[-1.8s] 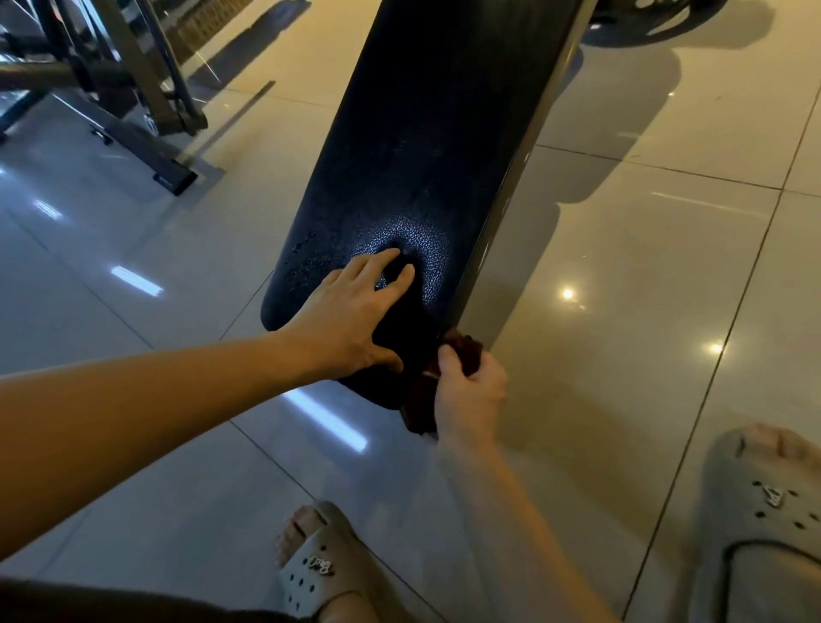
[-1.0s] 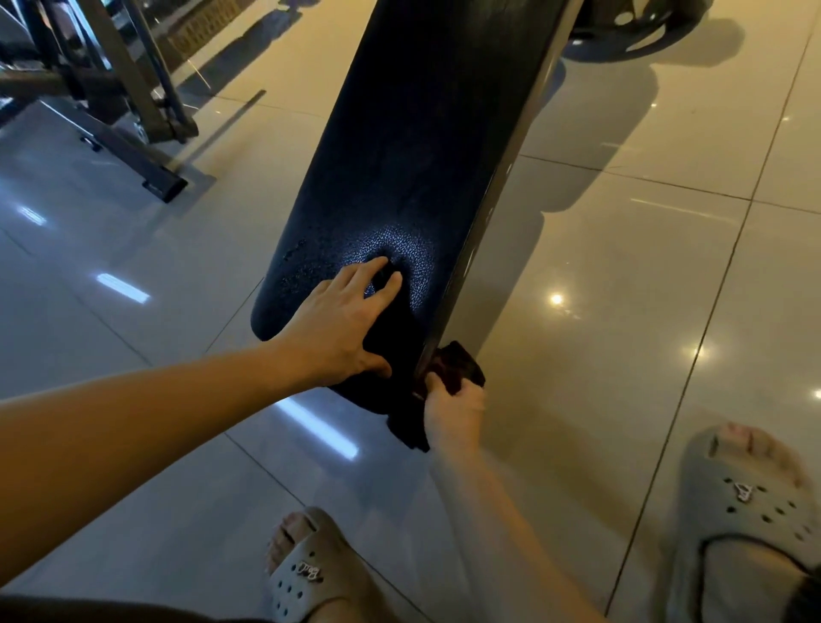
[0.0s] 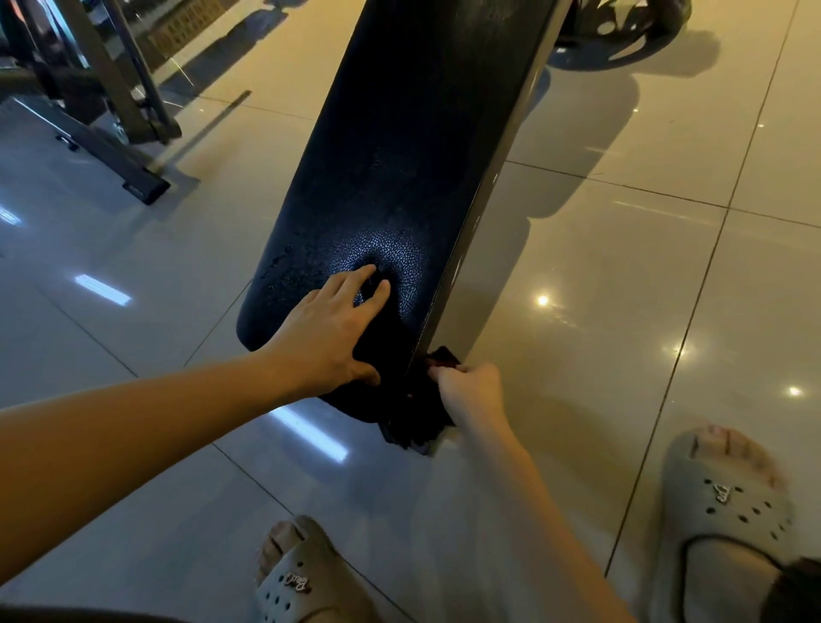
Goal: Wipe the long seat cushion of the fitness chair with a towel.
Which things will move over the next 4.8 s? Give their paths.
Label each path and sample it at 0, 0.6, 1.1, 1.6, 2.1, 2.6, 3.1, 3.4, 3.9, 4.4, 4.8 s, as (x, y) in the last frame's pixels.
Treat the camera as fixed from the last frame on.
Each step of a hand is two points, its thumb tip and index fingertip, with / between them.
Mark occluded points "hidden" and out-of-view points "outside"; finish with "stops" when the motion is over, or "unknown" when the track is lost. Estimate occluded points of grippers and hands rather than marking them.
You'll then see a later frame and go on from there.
dark red towel: (423, 398) (453, 329) (469, 286) (463, 298) (464, 293) (490, 229) (504, 192) (480, 246) (491, 217) (498, 201) (474, 261)
left hand: (387, 378)/(389, 272) (386, 378)/(388, 273) (443, 221)/(437, 170) (439, 211)/(436, 162) stops
right hand: (437, 371)/(440, 381) (456, 299)/(454, 298) (459, 270)/(463, 265) (449, 278)/(445, 275) (447, 284)/(442, 280) (482, 220)/(478, 214) (500, 186)/(497, 186) (471, 239)/(466, 236) (485, 210)/(480, 206) (490, 194)/(486, 195) (463, 253)/(457, 249)

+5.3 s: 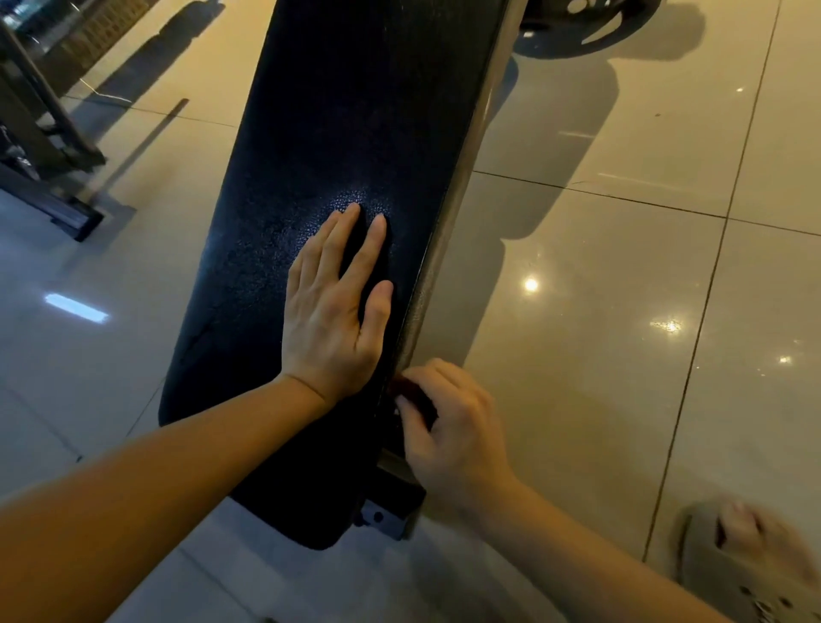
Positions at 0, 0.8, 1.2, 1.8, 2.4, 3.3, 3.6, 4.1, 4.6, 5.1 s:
dark red towel: (412, 405) (445, 326) (475, 213) (466, 233) (460, 248) (490, 188) (490, 166) (491, 155) (495, 155) (496, 148)
left hand: (381, 281)/(373, 218) (380, 281)/(372, 217) (380, 283)/(372, 221) (380, 283)/(369, 225) (380, 284)/(369, 221) (454, 70)/(432, 22) stops
right hand: (399, 395)/(393, 390) (442, 290)/(440, 295) (493, 175)/(505, 181) (479, 186)/(491, 186) (461, 195)/(464, 195) (467, 168)/(458, 166) (474, 150)/(466, 144) (486, 137)/(473, 140) (476, 136)/(469, 136) (475, 130)/(471, 135)

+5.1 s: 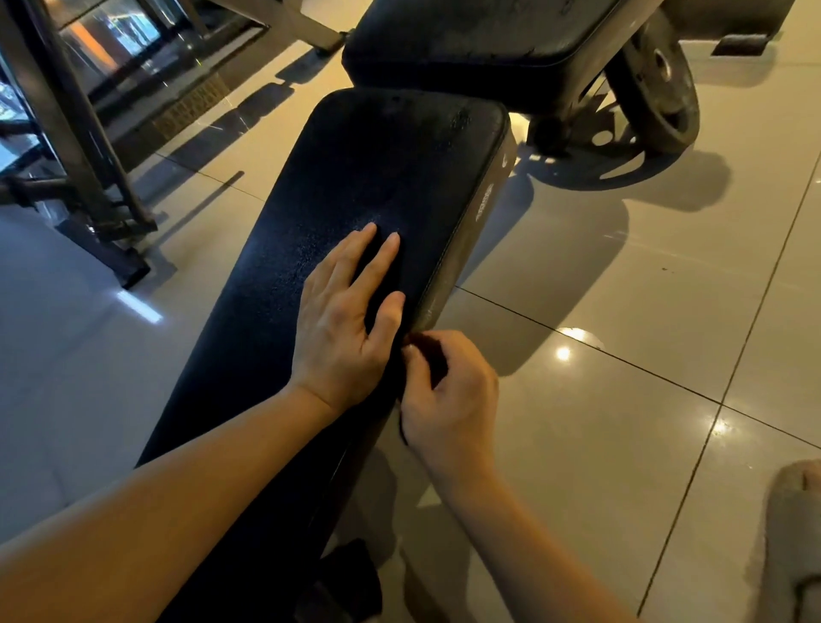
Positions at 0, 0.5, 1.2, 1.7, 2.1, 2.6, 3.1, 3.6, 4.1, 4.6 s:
dark red towel: (426, 366) (456, 330) (455, 326) (448, 337) (435, 343) (422, 317) (455, 308) (491, 246) (504, 202) (491, 227)
right hand: (408, 346)/(403, 351) (455, 286)/(448, 294) (447, 289)/(439, 299) (452, 297)/(446, 298) (433, 300)/(431, 304) (439, 265)/(432, 272) (474, 259)/(468, 269) (487, 202)/(482, 214) (494, 184)/(492, 197) (478, 210)/(476, 223)

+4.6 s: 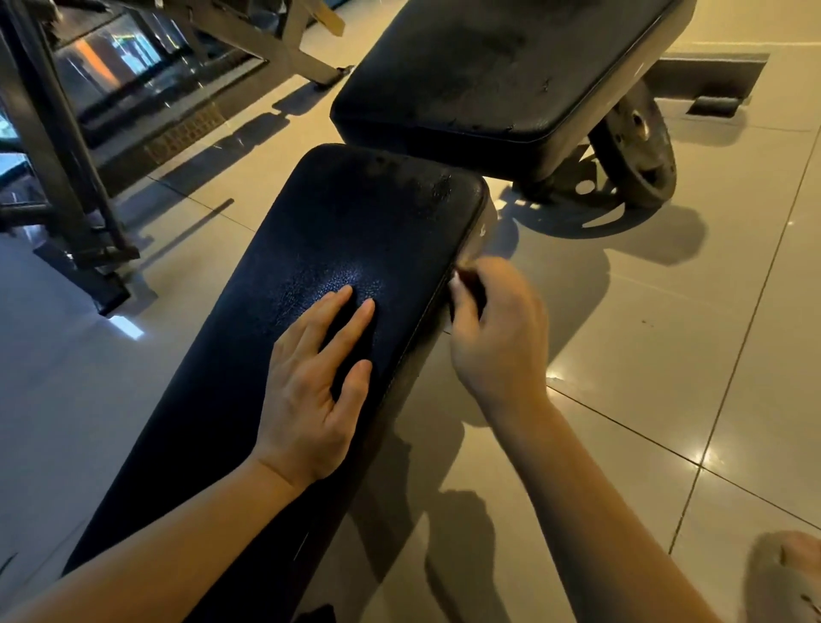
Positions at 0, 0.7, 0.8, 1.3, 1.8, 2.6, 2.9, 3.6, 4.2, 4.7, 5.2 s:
dark red towel: (470, 295) (508, 261) (503, 297) (497, 254) (459, 314) (462, 317) (475, 292) (412, 451) (398, 425) (406, 461) (423, 381)
left hand: (362, 357)/(363, 300) (364, 356)/(366, 302) (368, 355)/(368, 301) (427, 254)/(400, 212) (423, 255)/(400, 213) (419, 256)/(399, 213) (422, 255)/(400, 215) (419, 255)/(396, 215) (413, 260)/(394, 219) (418, 258)/(394, 218) (413, 267)/(394, 216)
right hand: (456, 277)/(454, 292) (495, 229)/(494, 246) (502, 240)/(497, 258) (500, 215)/(495, 215) (461, 266)/(456, 267) (454, 290)/(459, 291) (469, 262)/(472, 270) (407, 391)/(410, 399) (408, 371)/(409, 379) (397, 405)/(397, 416) (424, 332)/(423, 342)

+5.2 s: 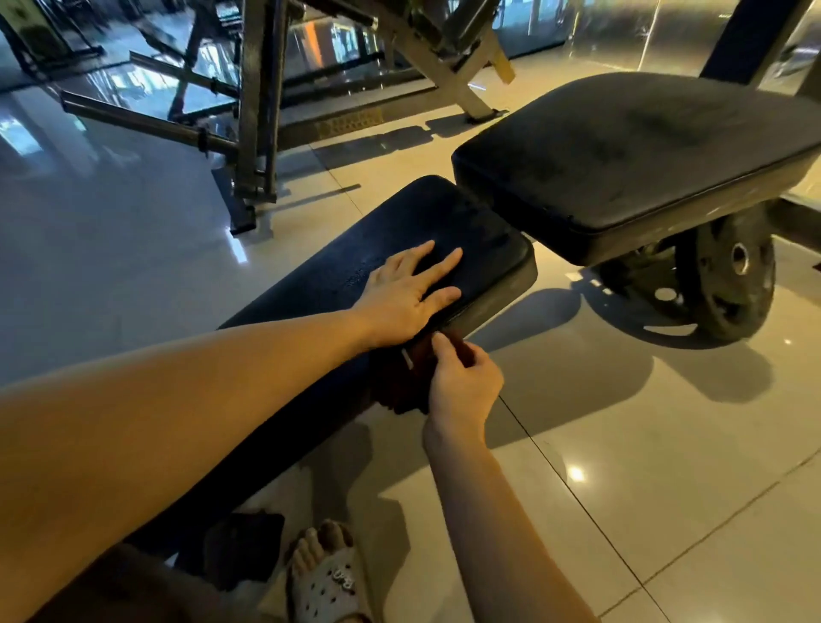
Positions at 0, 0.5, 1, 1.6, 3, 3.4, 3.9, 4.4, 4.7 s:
dark red towel: (418, 372) (437, 362) (461, 342) (474, 338) (506, 316) (501, 308) (543, 279) (584, 270) (520, 298)
left hand: (451, 290)/(456, 248) (452, 291)/(457, 249) (453, 292)/(458, 250) (472, 261)/(472, 228) stops
right hand: (436, 339)/(431, 345) (456, 327)/(450, 331) (488, 310)/(484, 316) (488, 305)/(482, 312) (537, 280)/(527, 289) (536, 276)/(526, 283) (544, 267)/(547, 255) (574, 256)/(577, 250) (516, 291)/(516, 276)

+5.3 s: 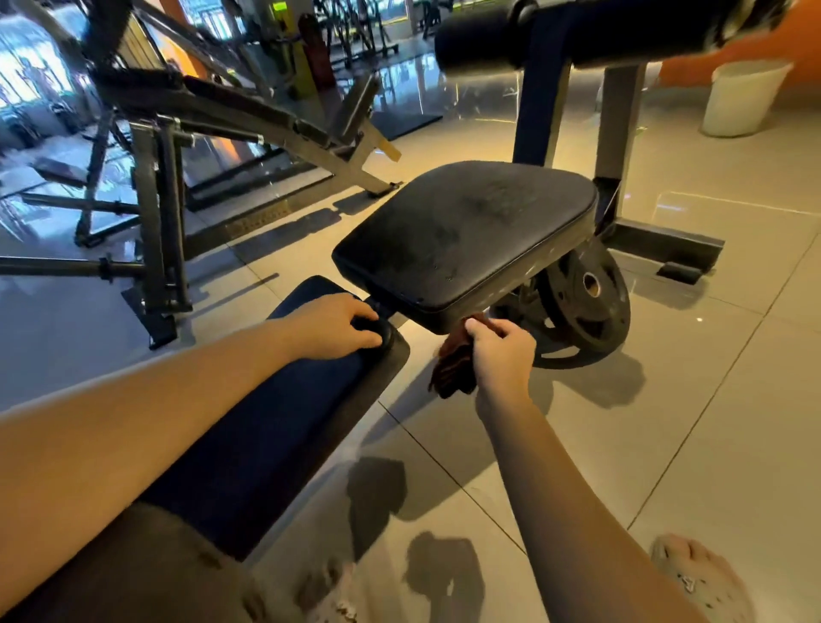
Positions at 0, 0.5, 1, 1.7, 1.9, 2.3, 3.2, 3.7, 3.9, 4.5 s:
dark red towel: (459, 357) (482, 328) (483, 327) (472, 326) (523, 288) (532, 278) (499, 305) (499, 306) (553, 260) (506, 300)
left hand: (381, 333)/(379, 309) (463, 313)/(460, 262) (474, 284)/(477, 253) (471, 285)/(474, 256) (473, 285)/(475, 256) (471, 286)/(475, 258) (508, 256)/(510, 221) (504, 254)/(511, 230) stops
right hand: (471, 321)/(470, 324) (491, 300)/(487, 300) (504, 294)/(500, 293) (475, 309)/(492, 299) (531, 275)/(544, 273) (545, 264)/(549, 261) (504, 289)/(508, 280) (498, 292)/(499, 286) (567, 244)/(566, 243) (513, 280)/(513, 276)

